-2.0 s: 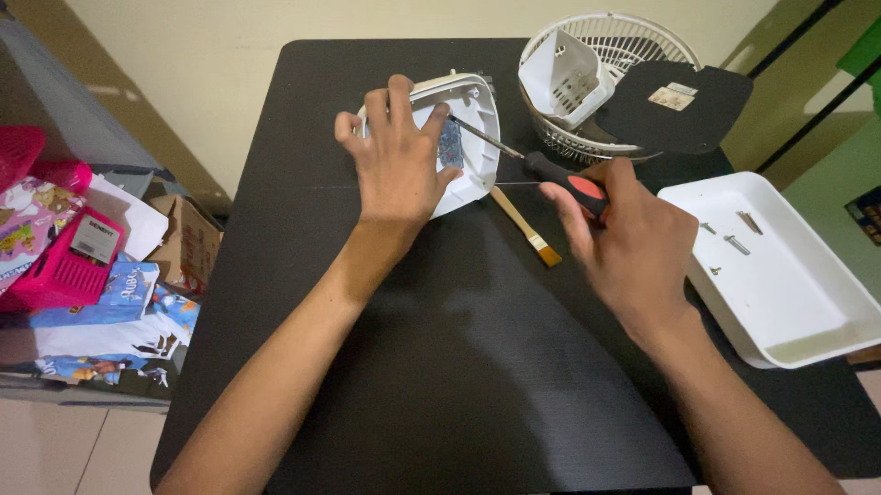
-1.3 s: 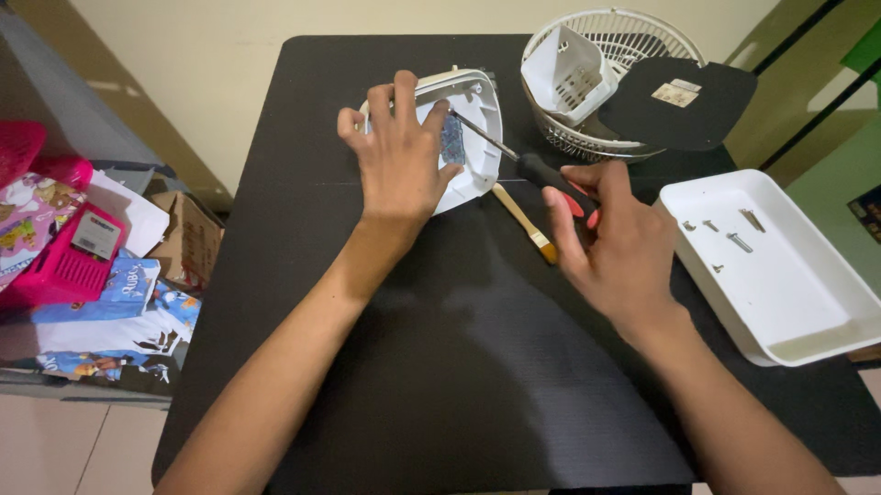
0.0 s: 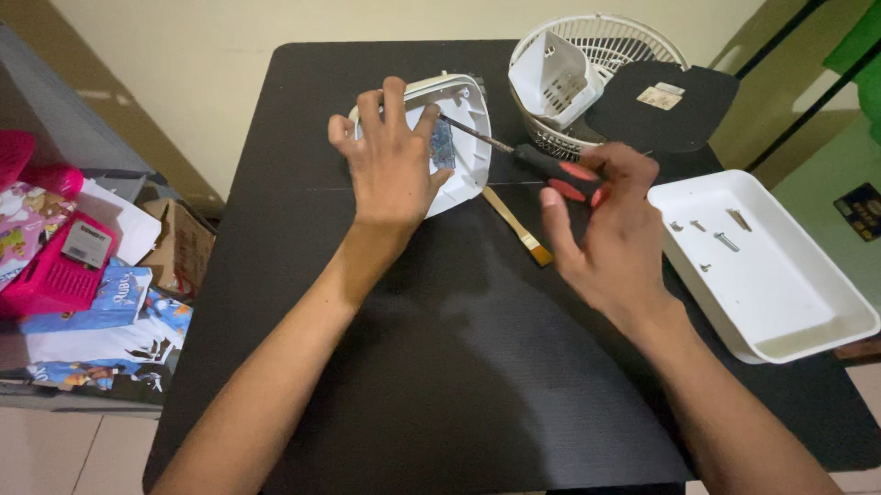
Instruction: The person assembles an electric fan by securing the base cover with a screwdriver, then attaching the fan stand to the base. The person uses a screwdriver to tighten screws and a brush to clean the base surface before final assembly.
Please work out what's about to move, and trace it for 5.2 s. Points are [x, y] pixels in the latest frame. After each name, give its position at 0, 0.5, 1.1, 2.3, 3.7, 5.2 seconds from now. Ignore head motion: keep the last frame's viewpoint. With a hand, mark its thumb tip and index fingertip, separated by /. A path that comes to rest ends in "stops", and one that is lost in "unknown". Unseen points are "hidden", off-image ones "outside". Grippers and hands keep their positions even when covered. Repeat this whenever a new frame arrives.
right hand: [555, 192]/[601, 156] [558, 177]/[600, 154] [555, 172]/[567, 167] [552, 188]/[587, 156] [546, 185]/[579, 181] [539, 192]/[577, 181]

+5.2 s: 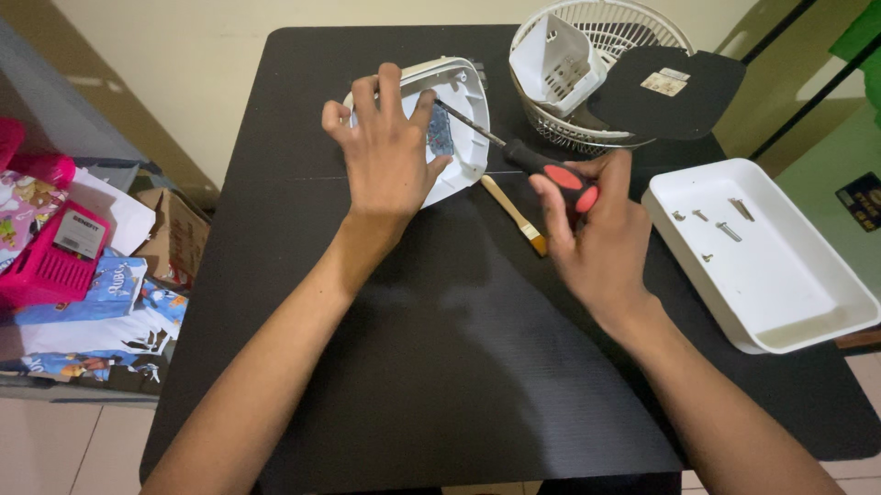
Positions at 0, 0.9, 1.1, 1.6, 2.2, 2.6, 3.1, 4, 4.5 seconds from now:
screwdriver with black and red handle: [512, 150] [498, 171] [543, 171] [564, 173] [566, 199] [581, 212] [785, 148] [805, 147] [764, 139]
small metal screw: [708, 257] [708, 257] [708, 257] [708, 257] [708, 257] [708, 257] [708, 257] [739, 231] [593, 191]
left hand: [448, 160]/[426, 97] [449, 156]/[429, 99] [449, 160]/[428, 99] [451, 163]/[431, 99] [442, 173]/[430, 95] [441, 170]/[428, 95] [440, 177]/[424, 116] [430, 179]/[413, 121] [471, 181]/[478, 88]
right hand: [540, 184]/[578, 172] [519, 221]/[505, 187] [535, 219]/[548, 187] [544, 224]/[577, 198] [558, 236]/[603, 195] [572, 248]/[619, 197] [821, 89]/[807, 97] [846, 78]/[829, 87] outside/[843, 86]

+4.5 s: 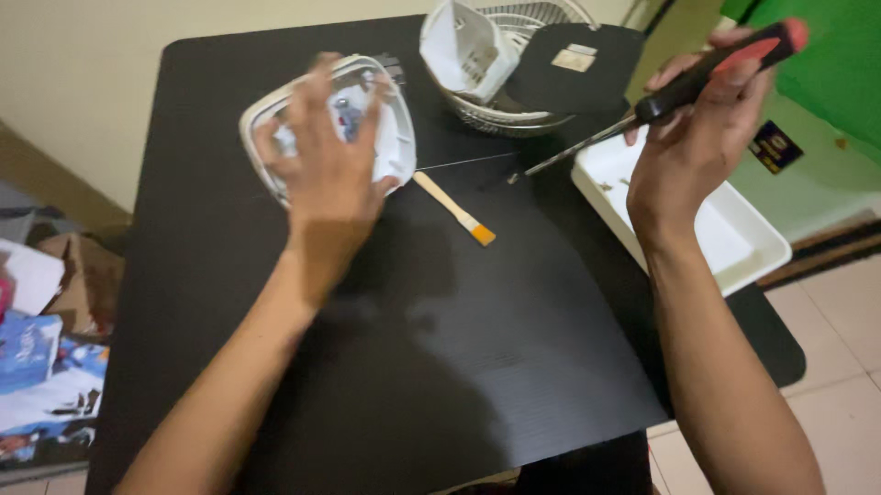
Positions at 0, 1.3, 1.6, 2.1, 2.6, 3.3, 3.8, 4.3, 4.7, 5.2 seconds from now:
screwdriver with black and red handle: [650, 110] [548, 150] [551, 149] [549, 152] [528, 144] [471, 164] [457, 169] [449, 173] [446, 175] [442, 176]
small metal screw: [512, 177] [441, 207] [449, 204] [449, 199] [411, 162] [375, 165] [362, 161] stops
left hand: [395, 183]/[381, 89] [444, 212]/[441, 187] [446, 211]/[442, 198] [443, 206]/[439, 191] [369, 178]/[380, 146] [355, 176]/[329, 104] [360, 168]/[323, 100] stops
right hand: [751, 72]/[708, 54] [617, 113]/[591, 112] [619, 114]/[592, 111] [598, 104]/[590, 113] [590, 111]/[582, 121] [496, 156]/[530, 146] [479, 174]/[514, 159] [467, 184]/[502, 166] [463, 191]/[500, 170] [460, 191]/[494, 170]

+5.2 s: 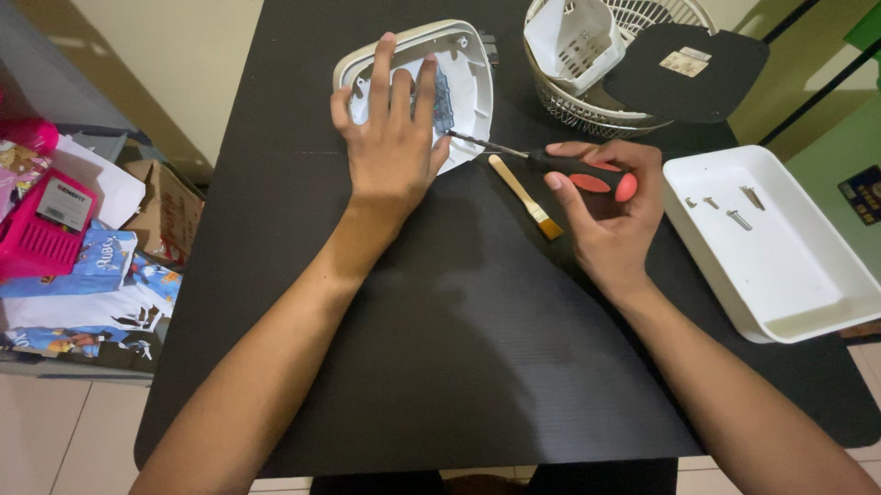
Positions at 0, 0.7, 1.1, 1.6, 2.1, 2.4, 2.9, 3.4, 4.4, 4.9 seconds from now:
right hand: [553, 178]/[598, 161] [553, 177]/[609, 154] [584, 156]/[614, 146] [586, 155]/[614, 141] [591, 163]/[621, 147] [593, 163]/[622, 148] [590, 160]/[613, 152] [581, 158]/[613, 144] [550, 170]/[579, 163] [560, 169]/[579, 160]

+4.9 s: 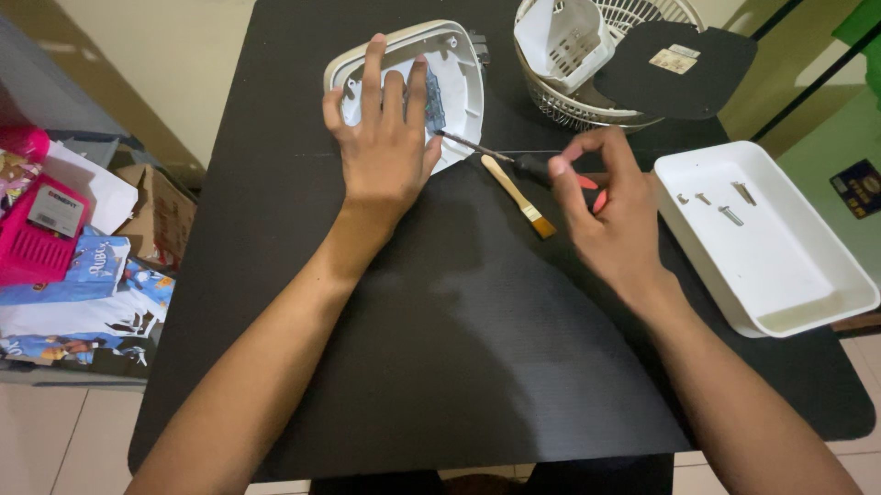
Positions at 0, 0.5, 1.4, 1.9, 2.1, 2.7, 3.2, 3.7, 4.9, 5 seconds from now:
right hand: [552, 168]/[570, 159] [551, 174]/[568, 161] [554, 172]/[583, 146] [565, 164]/[591, 134] [555, 168]/[577, 140] [552, 176]/[587, 135] [537, 187]/[563, 146] [529, 185]/[559, 155] [535, 174]/[574, 163] [535, 174]/[573, 161]

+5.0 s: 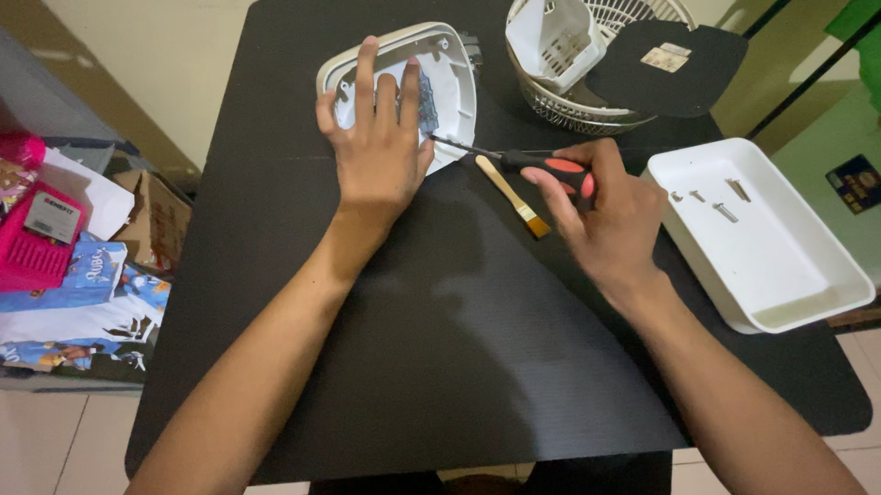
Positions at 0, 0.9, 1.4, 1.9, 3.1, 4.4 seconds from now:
screwdriver with black and red handle: [509, 159] [507, 161] [503, 165] [481, 190] [544, 189] [827, 182]
left hand: [431, 141]/[412, 62] [432, 143]/[408, 69] [429, 142]/[408, 68] [428, 143]/[408, 65] [443, 137]/[433, 77] [540, 229]/[550, 216]
right hand: [529, 173]/[566, 159] [523, 177]/[558, 158] [512, 196]/[553, 160] [476, 261]/[480, 186] [518, 241]/[548, 189] [880, 120]/[858, 129]

